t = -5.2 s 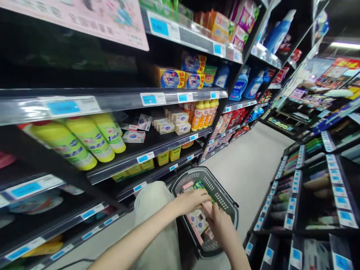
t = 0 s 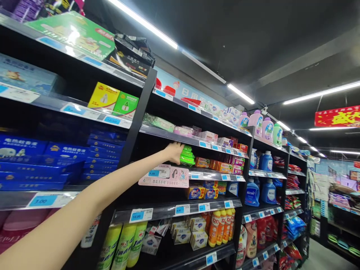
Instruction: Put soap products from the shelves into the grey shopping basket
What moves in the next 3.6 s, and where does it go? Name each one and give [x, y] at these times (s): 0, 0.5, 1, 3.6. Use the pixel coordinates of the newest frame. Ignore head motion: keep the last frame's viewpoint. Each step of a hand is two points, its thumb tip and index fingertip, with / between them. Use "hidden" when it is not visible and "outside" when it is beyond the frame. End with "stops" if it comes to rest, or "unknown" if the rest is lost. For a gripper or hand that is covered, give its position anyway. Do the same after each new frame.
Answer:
green soap pack: [187, 160] [194, 171] outside outside
green soap pack: [187, 154] [193, 163] outside outside
green soap pack: [187, 149] [193, 154] outside hidden
left hand: [183, 159]/[185, 147] [186, 172]/[186, 150] outside outside

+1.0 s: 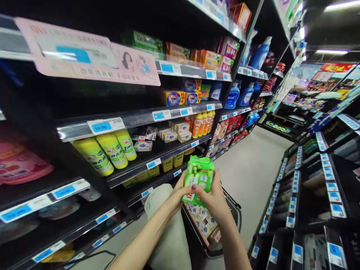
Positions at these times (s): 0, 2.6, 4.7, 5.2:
green soap pack: [198, 184] [187, 191] hidden hidden
green soap pack: [200, 170] [185, 175] [192, 186] [190, 184]
green soap pack: [201, 161] [219, 219] [218, 222] [218, 222]
left hand: [194, 184]/[194, 171] [184, 182]/[187, 189] unknown

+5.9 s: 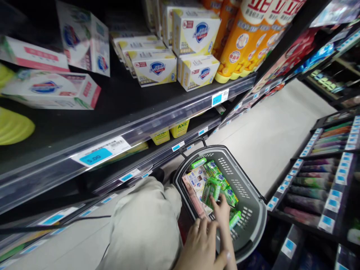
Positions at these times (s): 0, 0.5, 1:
left hand: [222, 255]/[217, 226] [216, 268]/[213, 235] [209, 256]/[211, 235]
right hand: [212, 195]/[215, 196] [214, 194]/[218, 194] [210, 189]/[213, 188]

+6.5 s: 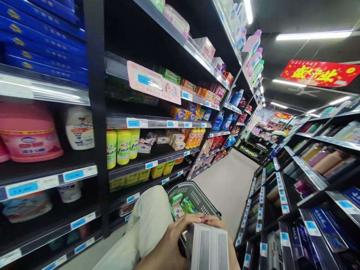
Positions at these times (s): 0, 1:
right hand: [205, 247]/[206, 225] [202, 264]/[207, 227]

